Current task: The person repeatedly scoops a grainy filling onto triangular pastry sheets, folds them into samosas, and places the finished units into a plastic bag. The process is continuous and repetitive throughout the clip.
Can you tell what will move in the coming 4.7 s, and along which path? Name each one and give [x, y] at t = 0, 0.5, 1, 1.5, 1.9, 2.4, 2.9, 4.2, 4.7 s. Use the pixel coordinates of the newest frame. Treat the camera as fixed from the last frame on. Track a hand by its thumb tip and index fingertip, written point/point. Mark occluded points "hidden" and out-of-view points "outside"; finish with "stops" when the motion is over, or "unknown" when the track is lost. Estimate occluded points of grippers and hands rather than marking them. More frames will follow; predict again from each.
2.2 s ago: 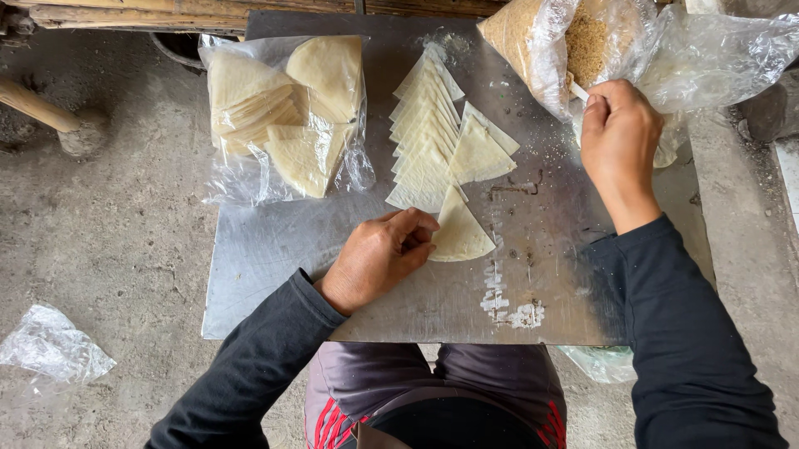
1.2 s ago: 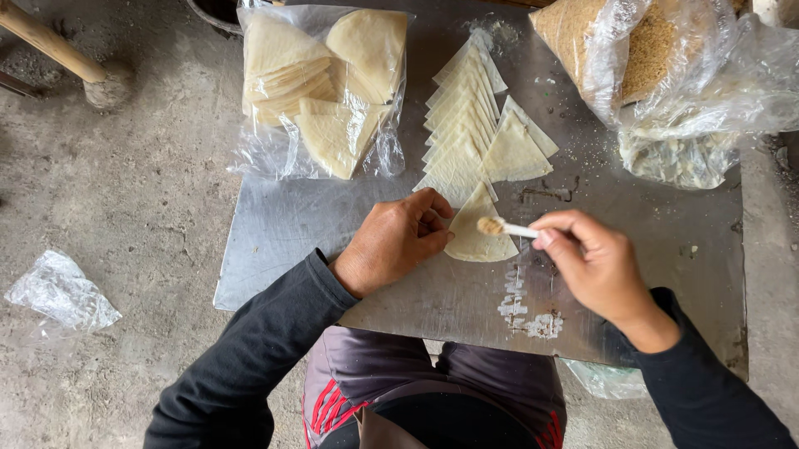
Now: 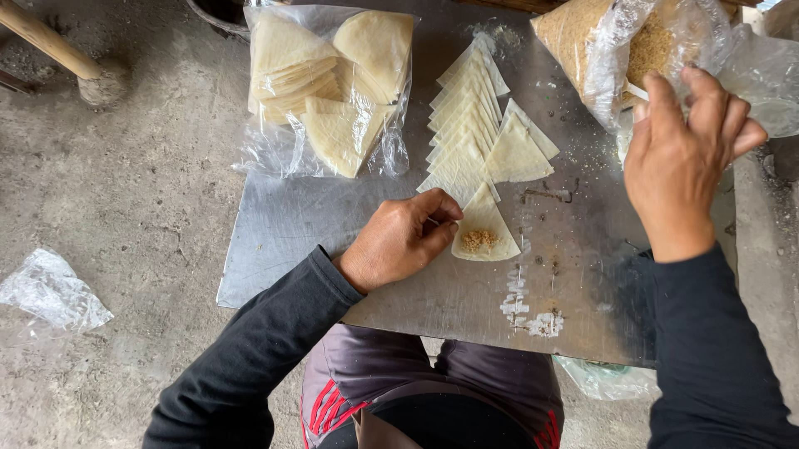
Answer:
left hand: [452, 228]/[456, 215] [461, 243]/[463, 226] [464, 247]/[466, 225] [469, 251]/[471, 238] [471, 252]/[472, 238] [470, 252]/[472, 236] [459, 254]/[477, 237] [479, 243]/[473, 226] [475, 255]/[473, 237]
right hand: [651, 120]/[656, 98] [523, 256]/[513, 243] [505, 243]/[501, 231] [516, 253]/[512, 243] [505, 249]/[499, 236] [490, 257]/[489, 243] [490, 270]/[490, 247] [494, 248]/[497, 238] [488, 255]/[489, 244]

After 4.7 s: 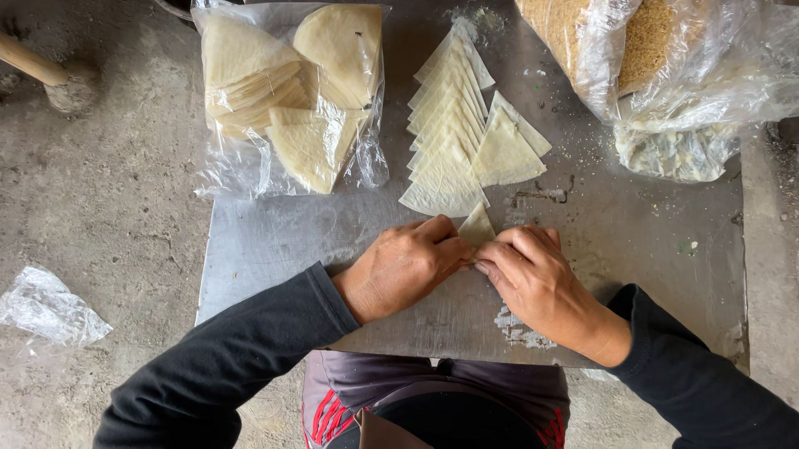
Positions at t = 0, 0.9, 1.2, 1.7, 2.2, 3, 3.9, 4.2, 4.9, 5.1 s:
triangular pastry sheet: [476, 234] [473, 232] [476, 231] [478, 227] [476, 224] [476, 232] outside [651, 377] hidden hidden
left hand: [465, 270]/[461, 251] [463, 244]/[456, 230] [463, 237]/[456, 222] [462, 237]/[457, 223] [458, 240]/[458, 218] [455, 240]/[459, 219] [431, 196]/[415, 186] [431, 203]/[420, 193] [421, 209]/[408, 195] [419, 205]/[409, 192]
right hand: [479, 268]/[480, 257] [480, 256]/[482, 244] [483, 246]/[487, 226] [486, 244]/[489, 221] [492, 239]/[490, 222] [473, 256]/[477, 206] [773, 358]/outside [633, 353]/[646, 354] [782, 318]/outside [511, 282]/[516, 253]

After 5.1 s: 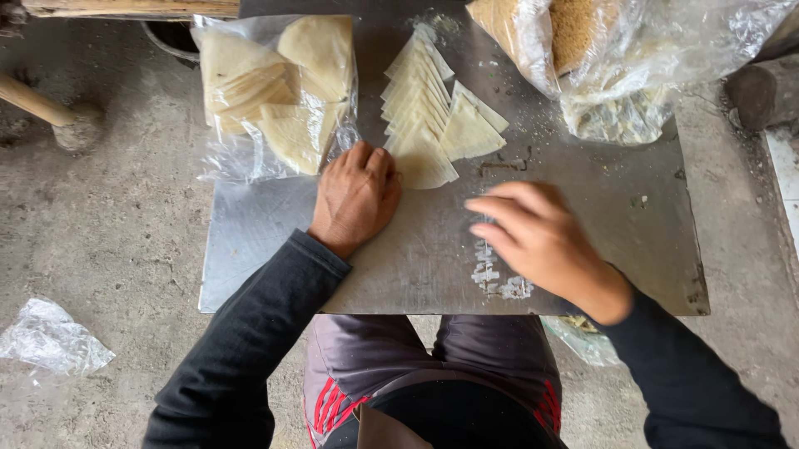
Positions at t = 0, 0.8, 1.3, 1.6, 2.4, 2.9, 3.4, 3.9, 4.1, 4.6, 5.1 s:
small white plastic spoon: hidden hidden hidden hidden [568, 66] [581, 62] [564, 78] [574, 74] [574, 69] [588, 90] [473, 200]
triangular pastry sheet: [423, 162] [467, 109] [451, 184] [445, 200] [452, 202] stops
left hand: [394, 177]/[384, 167] [396, 165]/[394, 153] [421, 191]/[425, 176] [424, 203]/[417, 180] [423, 207]/[420, 181] [422, 204]/[416, 182] [422, 206]/[416, 184] [420, 206]/[414, 184] [421, 206]/[415, 184] [415, 206]/[409, 184] [415, 212]/[411, 191]
right hand: [478, 233]/[478, 205] [471, 90]/[466, 86] [441, 216]/[439, 201] [461, 198]/[465, 177] [591, 72]/[583, 74] [605, 68]/[592, 69] [579, 74]/[570, 75] [595, 70]/[585, 74] [589, 68]/[583, 69] [615, 101]/[606, 106] [498, 202]/[492, 195]

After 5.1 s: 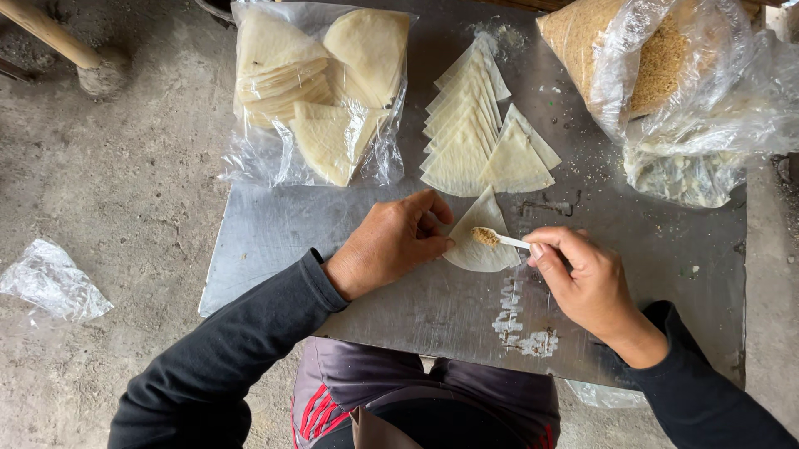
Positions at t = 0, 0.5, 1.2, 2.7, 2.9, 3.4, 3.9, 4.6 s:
small white plastic spoon: [508, 241] [497, 241] [491, 247] hidden hidden hidden hidden [633, 128]
left hand: [444, 246]/[443, 221] [446, 245]/[445, 222] [447, 246]/[448, 221] [460, 259]/[460, 234] [463, 255]/[464, 236] [466, 254]/[463, 237] [461, 263]/[472, 245] [462, 259]/[471, 238]
right hand: [536, 248]/[531, 239] [531, 251]/[524, 240] [526, 256]/[517, 247] [511, 266]/[508, 251] [512, 263]/[502, 251] [502, 257]/[498, 237] [492, 269]/[489, 249] [484, 285]/[481, 254]

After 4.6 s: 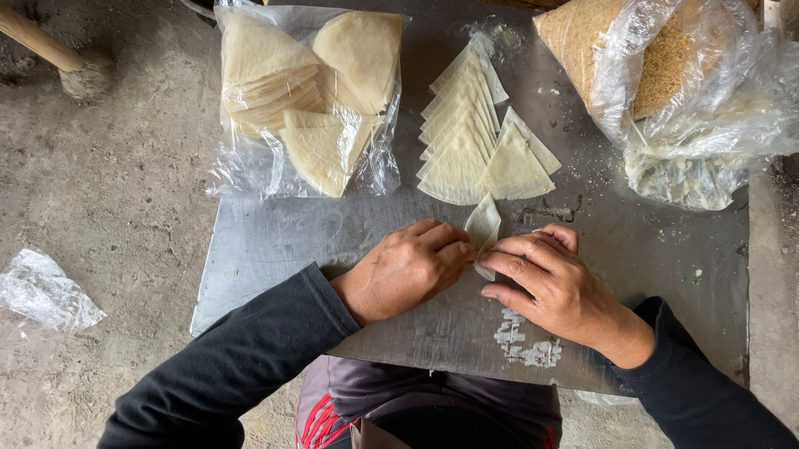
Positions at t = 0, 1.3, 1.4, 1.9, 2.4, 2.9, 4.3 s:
left hand: [462, 271]/[471, 249] [469, 259]/[476, 239] [468, 257]/[471, 233] [468, 272]/[471, 253] [471, 280]/[462, 268] [468, 277]/[463, 263] [474, 266]/[462, 250]
right hand: [485, 296]/[481, 265] [496, 267]/[494, 256] [494, 267]/[497, 252] [483, 284]/[483, 266] [492, 285]/[491, 275] [485, 291]/[484, 276] [487, 279]/[490, 259]

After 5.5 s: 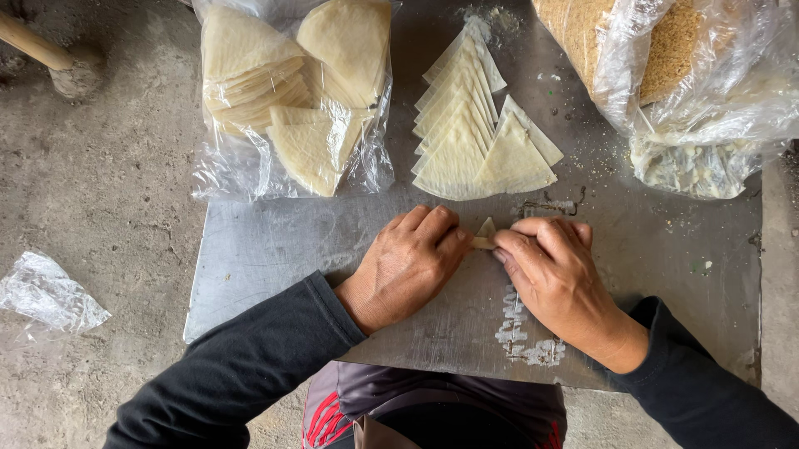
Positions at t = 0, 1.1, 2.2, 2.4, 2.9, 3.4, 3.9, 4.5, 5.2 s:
triangular pastry sheet: [484, 239] [487, 247] [525, 240] hidden hidden hidden hidden hidden hidden
triangular pastry sheet: [514, 161] [514, 161] [514, 161] [514, 161] [514, 161] [514, 161] [509, 149] [534, 91] [480, 222]
left hand: [458, 254]/[461, 235] [453, 261]/[469, 235] [472, 242]/[472, 206] [440, 203]/[439, 175] [446, 200]/[445, 186] [442, 216]/[440, 199] [441, 220]/[437, 202] [441, 222]/[437, 199] [456, 244]/[446, 220]
right hand: [498, 258]/[496, 237] [500, 262]/[498, 242] [535, 257]/[540, 236] outside [655, 344]/[661, 349] unknown

